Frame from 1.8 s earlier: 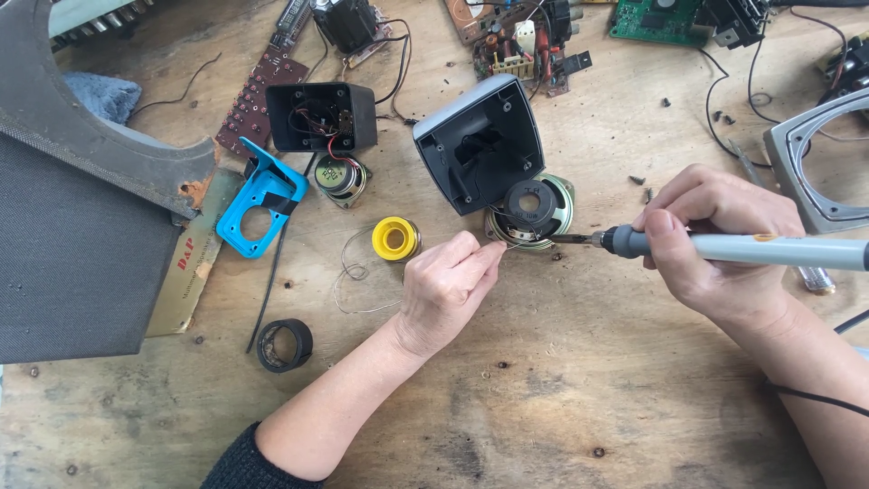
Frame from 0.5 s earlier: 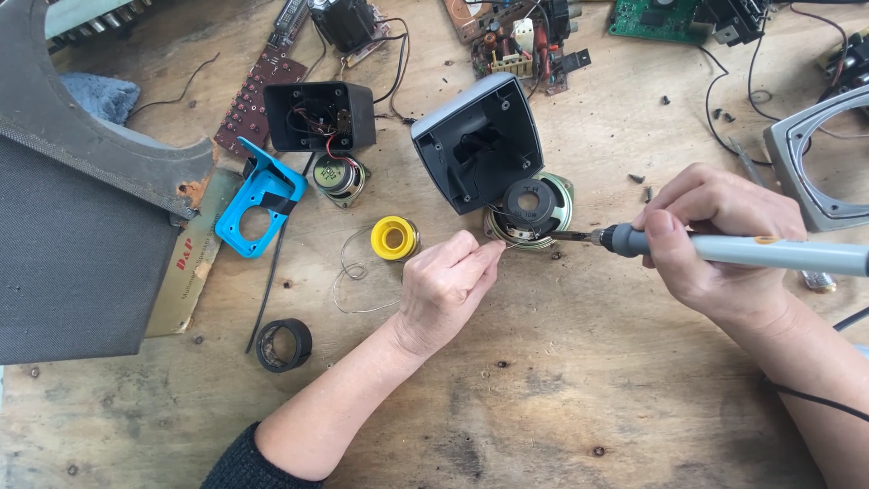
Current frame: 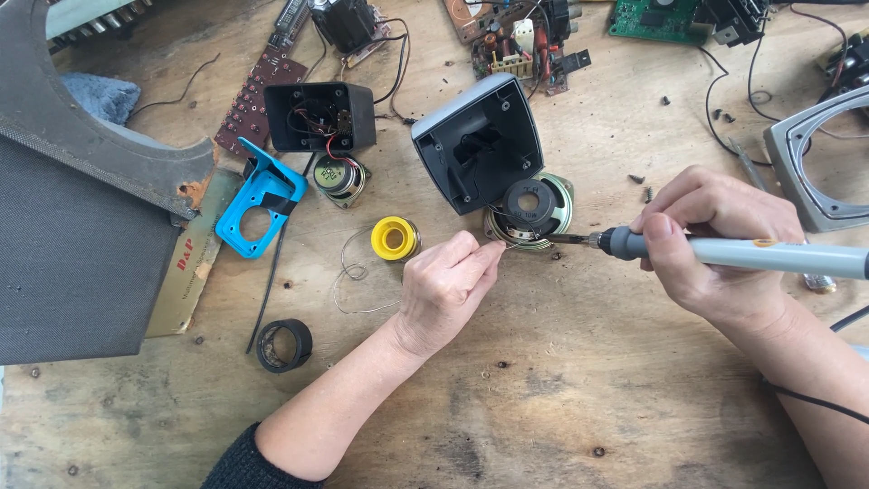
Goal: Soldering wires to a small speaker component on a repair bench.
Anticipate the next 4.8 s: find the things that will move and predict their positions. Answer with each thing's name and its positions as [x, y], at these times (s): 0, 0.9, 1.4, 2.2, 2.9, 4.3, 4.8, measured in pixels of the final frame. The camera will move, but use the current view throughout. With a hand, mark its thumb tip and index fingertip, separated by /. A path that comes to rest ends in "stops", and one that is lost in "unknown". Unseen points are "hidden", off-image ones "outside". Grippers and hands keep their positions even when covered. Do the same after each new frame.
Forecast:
soldering iron: [714, 251] [713, 252] [715, 253] [715, 253] [711, 255] [688, 324] [693, 313]
solder wire strand: [354, 311] [354, 312] [354, 311] [354, 311] [355, 311] [346, 313] [304, 279]
yellow solder spool: [394, 239] [394, 239] [394, 239] [394, 239] [394, 239] [384, 240] [348, 221]
left hand: [491, 244]/[497, 250] [491, 244]/[497, 250] [489, 245]/[500, 249] [487, 245]/[500, 247] [482, 247]/[497, 251] [467, 244]/[478, 248] [436, 224]/[443, 222]
right hand: [651, 205]/[668, 243] [650, 206]/[667, 244] [650, 206]/[668, 243] [652, 207]/[666, 242] [644, 209]/[661, 241] [609, 286]/[622, 295] [618, 272]/[629, 288]

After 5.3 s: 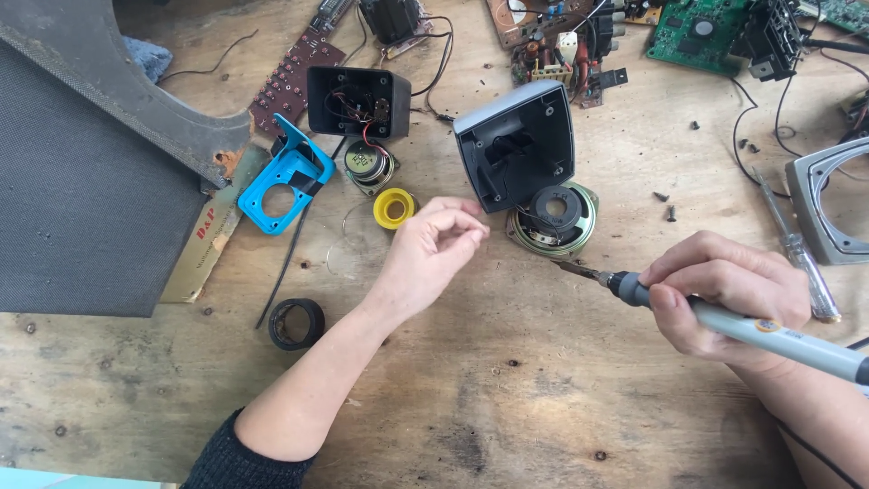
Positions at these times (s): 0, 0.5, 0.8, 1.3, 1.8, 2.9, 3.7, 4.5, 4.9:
soldering iron: [726, 322] [732, 321] [746, 314] [741, 302] [750, 285] [699, 341] stops
solder wire strand: [341, 276] [348, 285] [352, 296] [357, 299] [360, 301] stops
left hand: [480, 239]/[489, 240] [495, 269]/[493, 278] [496, 277]/[492, 284] [497, 277]/[498, 283] [505, 282]/[504, 288] [486, 245]/[491, 270] stops
right hand: [656, 274]/[661, 294] [663, 272]/[671, 294] [674, 264]/[689, 290] [668, 256]/[687, 283] [679, 238]/[695, 267] [636, 290]/[639, 297] stops

